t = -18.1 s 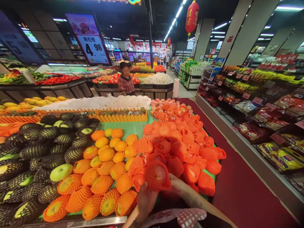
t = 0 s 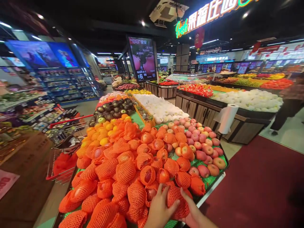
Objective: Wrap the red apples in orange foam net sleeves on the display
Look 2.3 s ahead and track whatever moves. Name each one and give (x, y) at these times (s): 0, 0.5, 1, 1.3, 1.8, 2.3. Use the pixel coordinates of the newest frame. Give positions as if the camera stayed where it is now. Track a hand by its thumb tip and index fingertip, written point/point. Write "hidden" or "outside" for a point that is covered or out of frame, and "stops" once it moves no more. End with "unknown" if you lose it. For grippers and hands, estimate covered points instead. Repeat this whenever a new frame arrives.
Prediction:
red apple: (177, 202) (173, 185) (174, 174) (172, 166) hidden hidden
orange foam net sleeve: (178, 203) (174, 186) (174, 174) (172, 167) hidden hidden
orange foam net sleeve: hidden hidden hidden hidden (127, 131) (134, 198)
left hand: (176, 202)/(171, 187) (169, 185)/(169, 188) (152, 186)/(153, 187) (118, 209)/(119, 207) outside (139, 214)/(137, 206)

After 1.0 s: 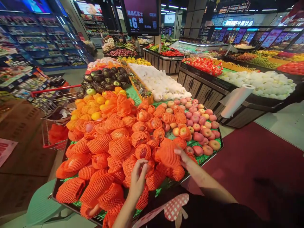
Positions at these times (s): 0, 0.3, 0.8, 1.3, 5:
red apple: (170, 153) (168, 145) hidden hidden hidden
orange foam net sleeve: (170, 153) (168, 146) hidden hidden hidden
orange foam net sleeve: hidden hidden (121, 106) (129, 173) hidden
left hand: (147, 164)/(148, 165) (111, 183)/(113, 180) (70, 215)/(77, 211) (133, 188)/(131, 180) unknown
right hand: (172, 147)/(170, 143) (168, 138)/(167, 129) (122, 102)/(125, 97) (128, 186)/(131, 189) unknown

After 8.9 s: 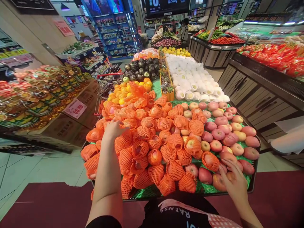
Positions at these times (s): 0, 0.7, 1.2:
orange foam net sleeve: (123, 130) (157, 116) (203, 191)
left hand: (131, 125)/(124, 125) (154, 122)/(153, 121) (205, 214)/(220, 210)
right hand: (220, 166)/(221, 160) (217, 191)/(214, 184) (207, 212)/(202, 213)

